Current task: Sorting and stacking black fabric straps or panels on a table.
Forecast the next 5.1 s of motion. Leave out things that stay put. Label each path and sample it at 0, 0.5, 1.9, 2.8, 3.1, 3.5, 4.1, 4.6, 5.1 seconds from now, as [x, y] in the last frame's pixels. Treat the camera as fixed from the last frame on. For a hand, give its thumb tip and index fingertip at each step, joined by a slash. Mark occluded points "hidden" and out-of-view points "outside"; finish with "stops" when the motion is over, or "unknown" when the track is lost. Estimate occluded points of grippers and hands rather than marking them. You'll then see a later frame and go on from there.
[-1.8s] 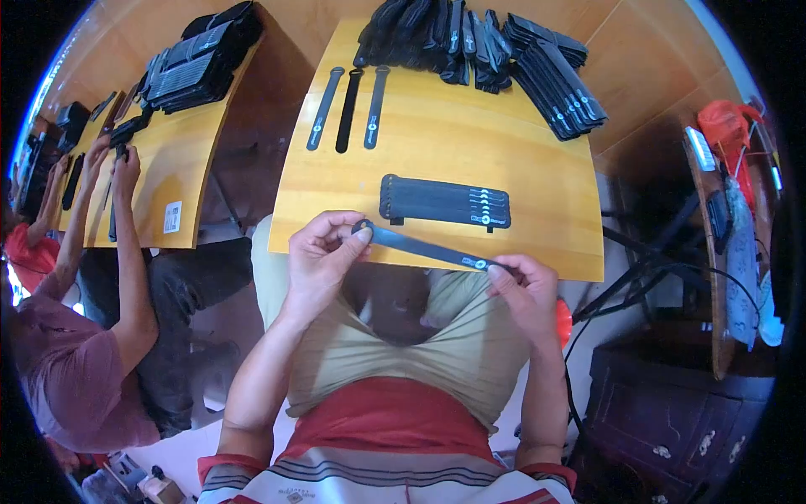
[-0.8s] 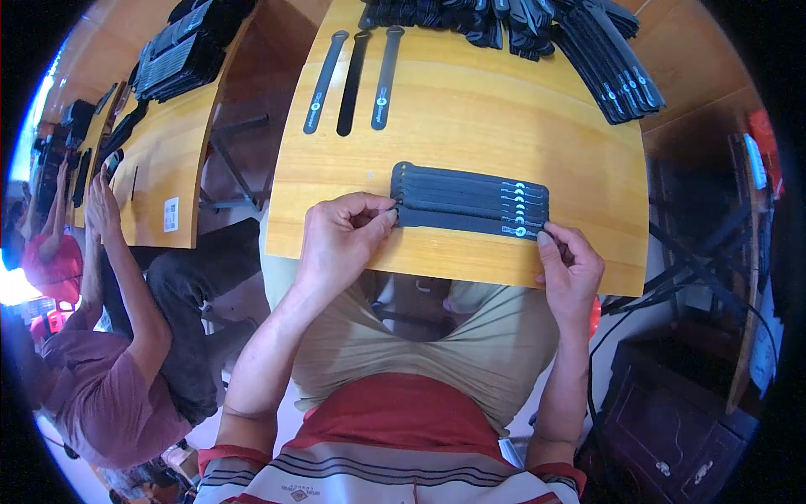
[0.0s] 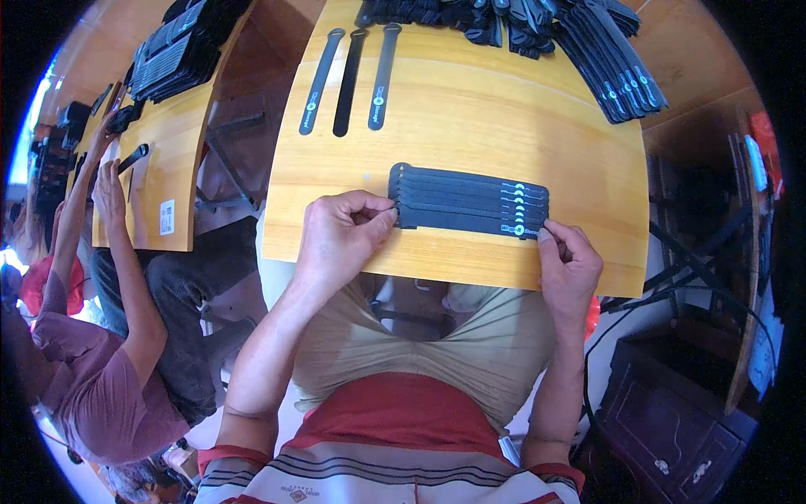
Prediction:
left hand: [390, 214]/[388, 210] [388, 215]/[387, 211] [388, 215]/[387, 213] [387, 213]/[385, 211] [385, 212]/[384, 211] [385, 210]/[384, 211] [391, 212]/[392, 201] [423, 249]/[426, 208] unknown
right hand: [543, 233]/[546, 224] [541, 234]/[544, 225] [543, 233]/[544, 225] [540, 233]/[541, 224] [541, 233]/[542, 222] [539, 231]/[539, 222] [543, 227]/[546, 218] [441, 255]/[453, 217] [510, 241]/[525, 224]

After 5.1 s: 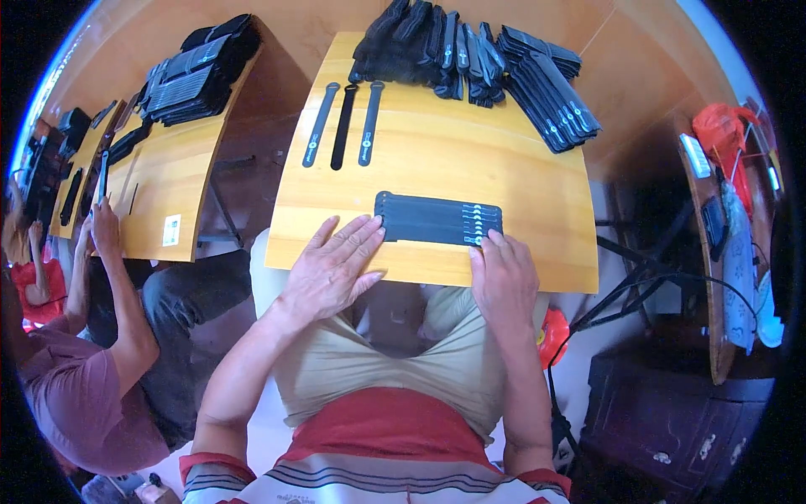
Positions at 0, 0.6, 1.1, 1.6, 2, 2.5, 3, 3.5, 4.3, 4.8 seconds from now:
black fabric strap with logo: [370, 123] [377, 119] [413, 139] [369, 259] [405, 265] [426, 258] [432, 254] [431, 258] [437, 247] [438, 245]
right hand: [475, 253]/[486, 239] [374, 163]/[388, 160] [450, 173]/[450, 170] [421, 306]/[425, 296] [471, 285]/[470, 279] [494, 268]/[490, 259] [497, 264]/[494, 257] [497, 268]/[494, 262] [504, 260]/[503, 253] [503, 255]/[501, 249]

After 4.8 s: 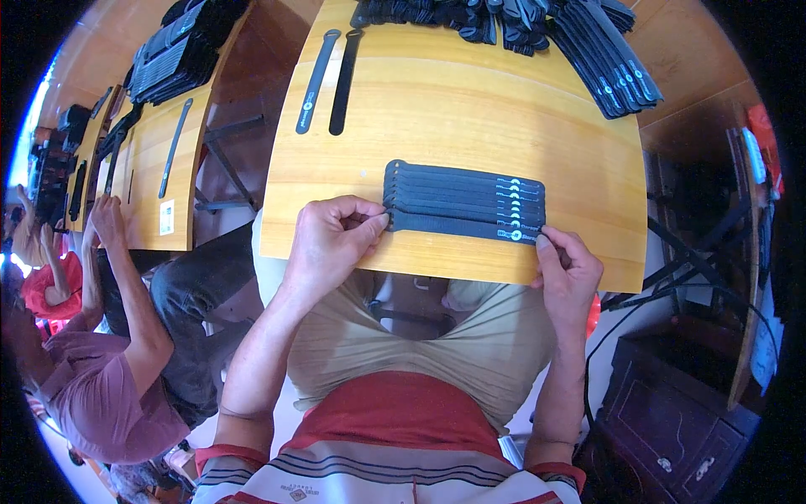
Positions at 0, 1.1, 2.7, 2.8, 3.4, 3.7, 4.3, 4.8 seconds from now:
black fabric strap with logo: [463, 227] [467, 221] [466, 223] [467, 223] [468, 225] [468, 226] [470, 237] [459, 244]
left hand: [383, 218]/[383, 218] [379, 217]/[379, 218] [382, 217]/[381, 216] [382, 217]/[381, 216] [381, 216]/[380, 217] [382, 215]/[381, 216] [383, 219]/[386, 196] [405, 269]/[405, 210]
right hand: [542, 239]/[539, 231] [539, 235]/[539, 229] [540, 234]/[540, 227] [541, 235]/[540, 228] [537, 230]/[537, 225] [537, 232]/[537, 225] [535, 231]/[539, 224] [472, 265]/[500, 218]

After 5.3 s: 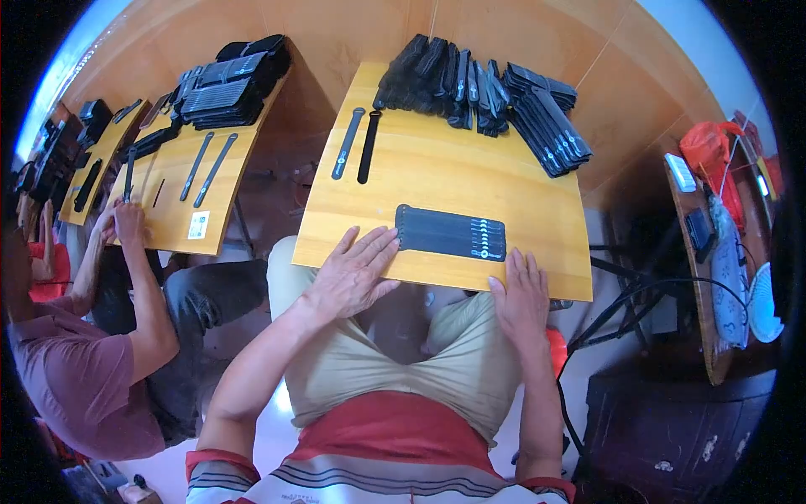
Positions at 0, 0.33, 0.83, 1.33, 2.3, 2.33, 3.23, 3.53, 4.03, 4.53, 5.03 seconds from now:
black fabric strap with logo: [369, 146] [369, 146] [367, 147] [371, 171] [358, 320] [362, 318] [441, 269] [446, 261] stops
left hand: [394, 284]/[394, 241] [398, 281]/[393, 238] [404, 288]/[402, 246] [386, 308]/[384, 287] [329, 278]/[334, 273] [324, 277]/[330, 270] [385, 262]/[385, 255] [387, 252]/[385, 251] stops
right hand: [494, 281]/[511, 255] [478, 265]/[492, 256] [363, 196]/[370, 181] [355, 228]/[371, 207] [403, 357]/[410, 346] [410, 354]/[418, 343] [503, 282]/[505, 278] [507, 274]/[508, 270] [507, 270]/[508, 265] stops

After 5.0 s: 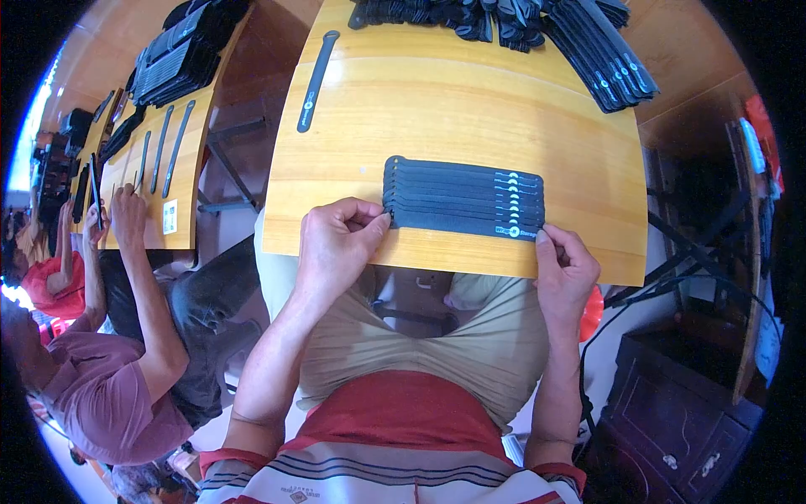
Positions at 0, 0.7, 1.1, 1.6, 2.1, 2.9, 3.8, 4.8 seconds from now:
left hand: [381, 219]/[379, 219] [379, 220]/[376, 220] [378, 218]/[376, 220] [379, 220]/[377, 221] [379, 220]/[375, 220] [382, 220]/[377, 218] [384, 222]/[379, 219] [407, 239]/[407, 223]

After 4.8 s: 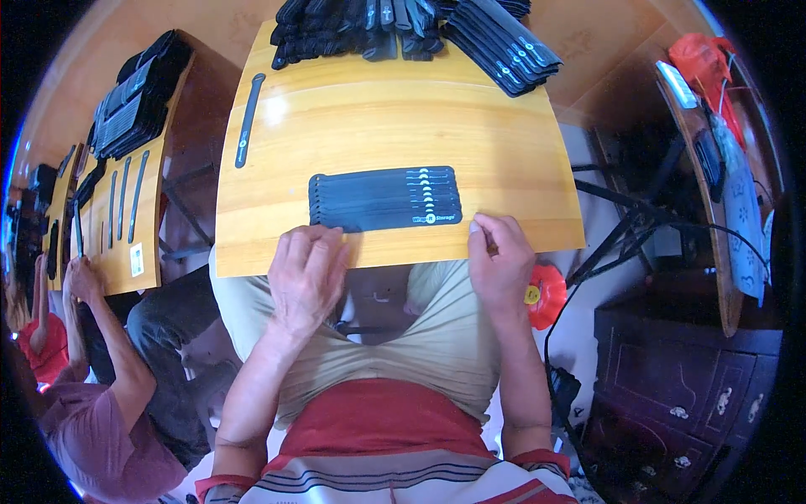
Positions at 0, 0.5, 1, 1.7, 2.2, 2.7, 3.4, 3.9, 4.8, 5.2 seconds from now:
black fabric strap with logo: [248, 120] [248, 120] [248, 120] [248, 122] [255, 179] [254, 256] [330, 282] [374, 245] [388, 229] [390, 229]
left hand: [339, 247]/[334, 231] [370, 261]/[359, 213] [371, 264]/[356, 215] [274, 200]/[257, 174] [280, 265]/[251, 233] [293, 322]/[287, 319] [278, 281]/[282, 277] [306, 247]/[306, 245] [320, 238]/[317, 235] [318, 239]/[316, 235]
right hand: [474, 231]/[477, 219] [391, 262]/[405, 223] [409, 261]/[422, 225] [417, 252]/[425, 219] [384, 280]/[391, 258] [281, 303]/[281, 285] [414, 298]/[405, 281] [454, 254]/[448, 240] [469, 227]/[467, 216] [466, 225]/[466, 217]

